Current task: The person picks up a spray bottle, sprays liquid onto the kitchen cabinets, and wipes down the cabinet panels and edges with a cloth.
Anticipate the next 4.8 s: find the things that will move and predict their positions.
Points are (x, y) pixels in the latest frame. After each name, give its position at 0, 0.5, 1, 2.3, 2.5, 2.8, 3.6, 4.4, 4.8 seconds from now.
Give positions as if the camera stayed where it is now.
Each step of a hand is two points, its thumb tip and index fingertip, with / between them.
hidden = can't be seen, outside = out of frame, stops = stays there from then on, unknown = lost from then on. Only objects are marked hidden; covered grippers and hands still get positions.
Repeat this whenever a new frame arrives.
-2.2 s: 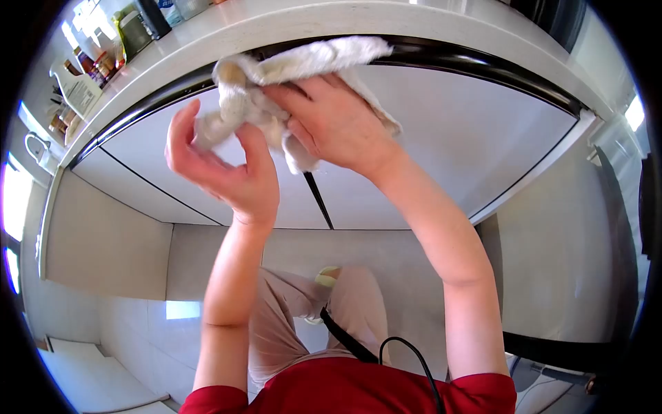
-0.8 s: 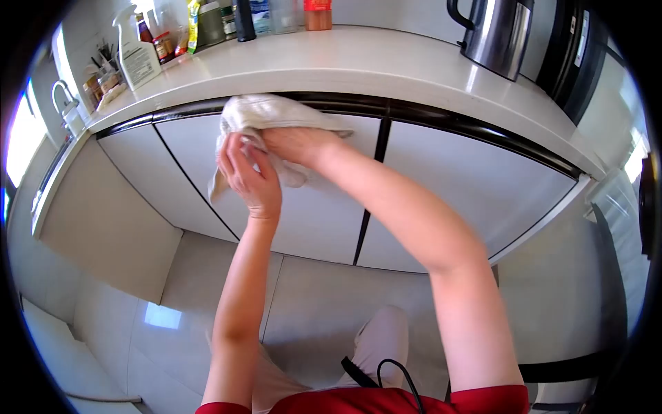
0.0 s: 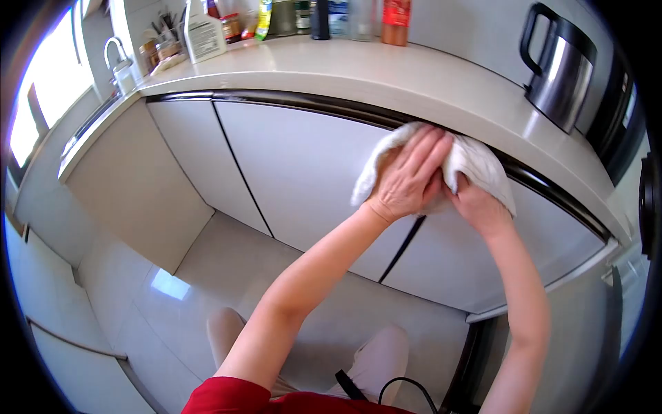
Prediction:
white cleaning cloth: (450, 160) (279, 114) (259, 110) (312, 87) (360, 103) (252, 83) (445, 130) (239, 81) (444, 122)
left hand: (434, 170)/(444, 136) (265, 121)/(255, 95) (242, 117)/(232, 95) (308, 98)/(285, 69) (353, 125)/(342, 78) (254, 96)/(226, 71) (427, 159)/(433, 103) (232, 91)/(211, 73) (426, 135)/(422, 85)
right hand: (448, 182)/(440, 155) (278, 124)/(265, 107) (242, 117)/(234, 105) (327, 101)/(313, 83) (376, 118)/(357, 91) (259, 97)/(242, 83) (461, 143)/(451, 117) (250, 79)/(239, 66) (463, 146)/(455, 115)

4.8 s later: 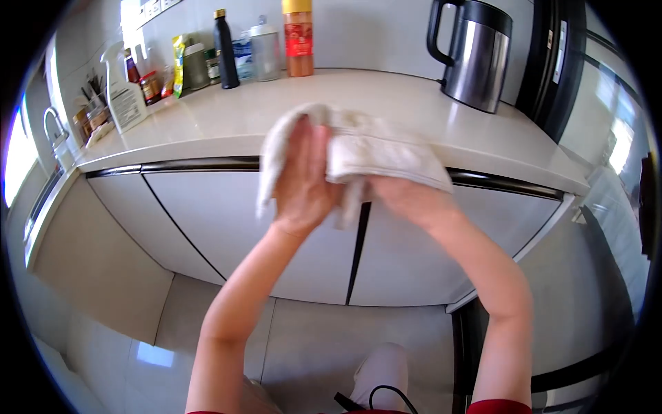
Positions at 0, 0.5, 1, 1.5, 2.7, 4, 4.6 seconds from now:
white cleaning cloth: (350, 153) (421, 177) (451, 174) (388, 175) (468, 175) (278, 139) (196, 152)
left hand: (338, 168)/(319, 124) (408, 173)/(412, 147) (426, 182)/(450, 147) (353, 184)/(366, 150) (441, 180)/(471, 146) (258, 176)/(253, 147) (196, 172)/(172, 151)
right hand: (374, 170)/(357, 144) (426, 182)/(427, 155) (464, 186)/(468, 159) (389, 193)/(395, 158) (465, 181)/(474, 154) (286, 166)/(274, 138) (221, 166)/(194, 149)

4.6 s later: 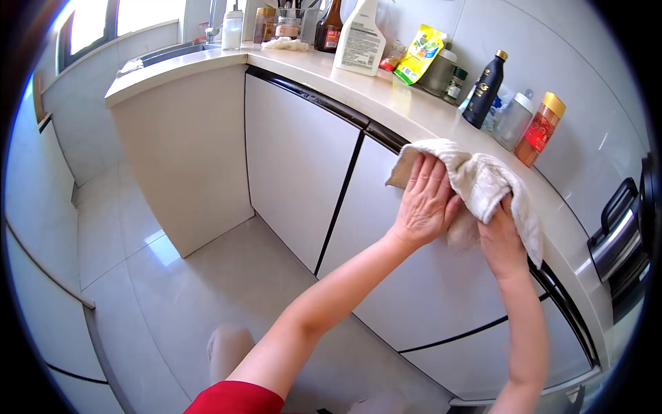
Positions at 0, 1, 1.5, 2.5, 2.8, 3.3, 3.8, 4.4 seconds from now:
white cleaning cloth: (474, 184) (439, 166) (330, 93) (347, 95) (341, 96) stops
left hand: (458, 198)/(449, 159) (410, 177)/(409, 149) (311, 100)/(308, 82) (326, 104)/(322, 87) (325, 99)/(321, 81) (325, 98)/(320, 79) (317, 98)/(315, 81) (321, 101)/(323, 89)
right hand: (483, 214)/(477, 182) (457, 191)/(453, 162) (332, 108)/(326, 93) (368, 118)/(356, 99) (352, 111)/(345, 93) (352, 113)/(345, 101) (348, 108)/(343, 93) (370, 119)/(368, 97)

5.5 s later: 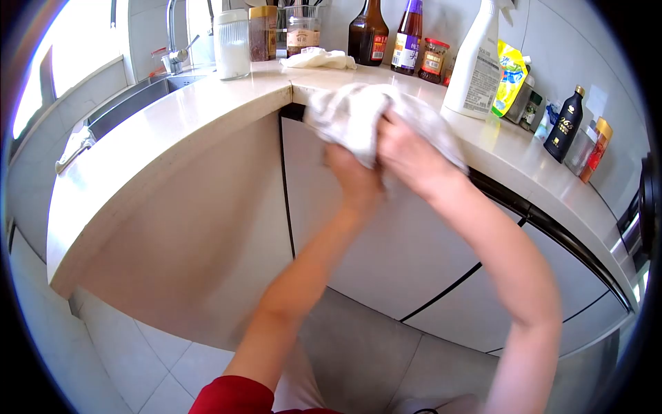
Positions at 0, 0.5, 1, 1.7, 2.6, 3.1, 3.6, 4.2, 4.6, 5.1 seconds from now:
white cleaning cloth: (367, 119) (392, 121) (389, 118) (523, 197) (488, 219) (540, 249) (527, 244) (475, 211) (352, 151) (342, 146)
left hand: (384, 141)/(359, 117) (387, 149)/(375, 113) (393, 132)/(382, 112) (481, 213)/(492, 198) (499, 224)/(497, 194) (513, 249)/(520, 240) (497, 240)/(509, 221) (431, 201)/(445, 168) (318, 143)/(306, 114) (317, 140)/(284, 107)
right hand: (388, 140)/(371, 121) (422, 150)/(398, 125) (393, 138)/(382, 119) (527, 215)/(541, 182) (490, 232)/(496, 206) (535, 249)/(543, 232) (524, 255)/(534, 237) (469, 229)/(479, 207) (342, 152)/(341, 133) (326, 147)/(330, 125)

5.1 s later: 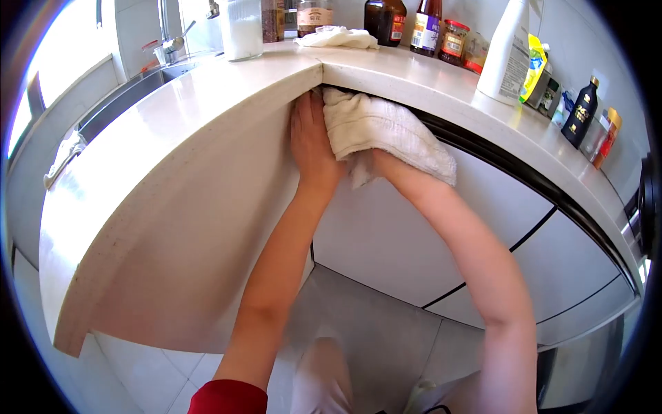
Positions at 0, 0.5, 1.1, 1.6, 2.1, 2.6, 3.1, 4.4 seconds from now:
white cleaning cloth: (381, 132) (374, 134) (311, 111) (292, 140) (185, 243) (312, 115) (274, 146) (127, 314)
left hand: (349, 126)/(314, 89) (346, 122)/(317, 91) (296, 184)/(283, 157) (251, 174)/(247, 111) (168, 274)/(120, 233) (296, 129)/(298, 77) (262, 146)/(253, 86) (129, 334)/(85, 313)
right hand: (365, 134)/(366, 109) (347, 116)/(349, 103) (263, 161)/(255, 149) (290, 164)/(281, 109) (198, 238)/(158, 199) (263, 143)/(273, 101) (244, 158)/(246, 118) (95, 335)/(85, 313)

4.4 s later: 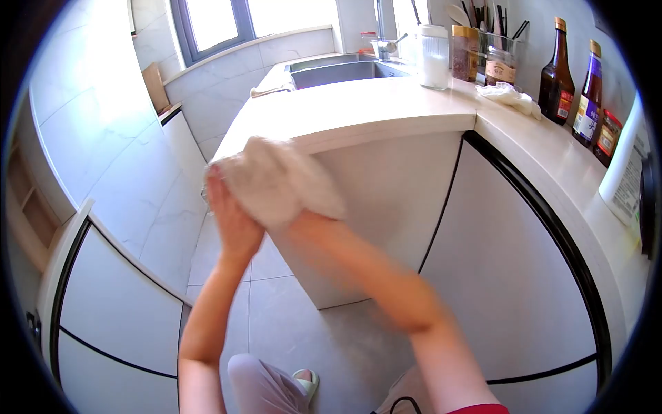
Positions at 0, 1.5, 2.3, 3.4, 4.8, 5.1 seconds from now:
white cleaning cloth: (274, 181) (296, 178) (397, 162) (441, 161) (297, 235) (312, 283)
left hand: (262, 195)/(248, 165) (279, 168)/(253, 141) (376, 169)/(371, 146) (406, 172)/(413, 148) (290, 246)/(277, 229) (307, 293)/(305, 281)
right hand: (253, 170)/(255, 161) (312, 193)/(306, 162) (374, 154)/(373, 133) (416, 157)/(416, 144) (287, 253)/(288, 226) (307, 288)/(303, 273)

